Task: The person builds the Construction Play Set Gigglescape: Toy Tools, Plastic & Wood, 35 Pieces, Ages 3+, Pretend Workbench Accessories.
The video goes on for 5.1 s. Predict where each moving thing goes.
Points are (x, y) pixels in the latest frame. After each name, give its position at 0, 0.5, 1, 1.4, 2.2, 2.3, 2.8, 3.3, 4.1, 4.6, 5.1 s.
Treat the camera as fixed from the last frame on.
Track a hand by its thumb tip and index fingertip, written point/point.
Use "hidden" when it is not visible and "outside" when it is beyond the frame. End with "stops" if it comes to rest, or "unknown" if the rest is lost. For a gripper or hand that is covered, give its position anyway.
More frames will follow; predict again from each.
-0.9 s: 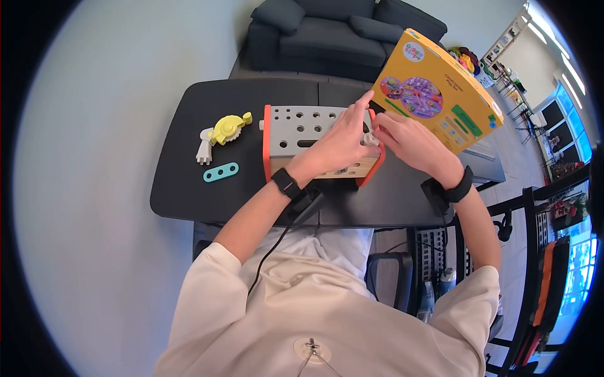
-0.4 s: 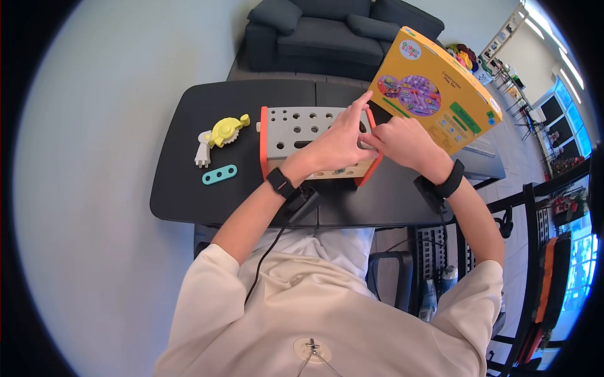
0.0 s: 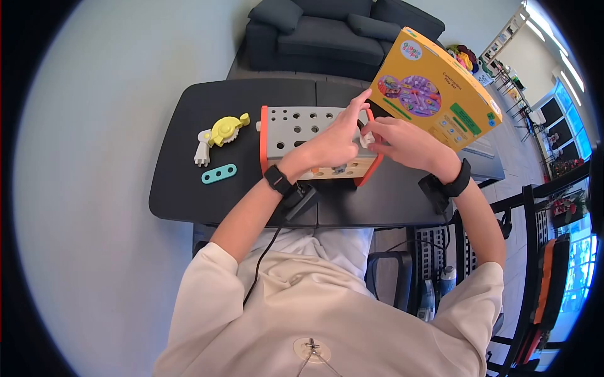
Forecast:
left hand: (349, 143)/(367, 90) (364, 145)/(374, 93) (361, 145)/(372, 92) (363, 147)/(370, 93) (369, 149)/(372, 95) (365, 148)/(374, 96) (360, 146)/(371, 96) (354, 144)/(370, 94) (356, 143)/(368, 94) (355, 142)/(369, 94) (311, 131)/(321, 119)
right hand: (368, 146)/(367, 133) (374, 132)/(374, 130) (363, 132)/(388, 140) (367, 141)/(372, 138) (371, 141)/(389, 146) (368, 136)/(382, 143) (366, 137)/(386, 144) (374, 144)/(372, 136) stops

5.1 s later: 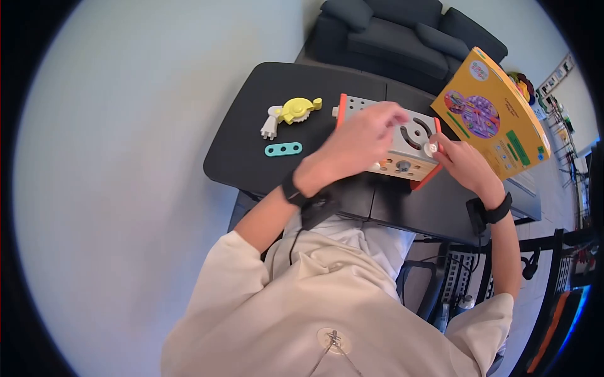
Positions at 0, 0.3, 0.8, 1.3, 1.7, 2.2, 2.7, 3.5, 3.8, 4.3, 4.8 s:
teal three-hole strip: (283, 149) (285, 149) (315, 111) (358, 130) stops
yellow toy circular saw with gray arm: (293, 111) (293, 111) (293, 111) (293, 111) (294, 110) (294, 110) (310, 70) (368, 89) (364, 93) stops
left hand: (391, 125)/(401, 116) (279, 147)/(282, 138) (311, 122)/(305, 98) (347, 132)/(358, 110) (280, 121)/(271, 97) (279, 118)/(269, 102) (308, 84)/(299, 71) (362, 89)/(361, 68) (363, 93)/(360, 74) (359, 96)/(359, 76) (349, 99)/(358, 73)
right hand: (438, 152)/(436, 143) (440, 155)/(440, 141) (405, 148)/(405, 136) (374, 149)/(379, 132) (373, 147)/(377, 132) (374, 146)/(376, 131) (388, 132)/(390, 116) (388, 88)/(375, 68) (390, 91)/(373, 74) (392, 99)/(372, 78) (430, 114)/(416, 85)

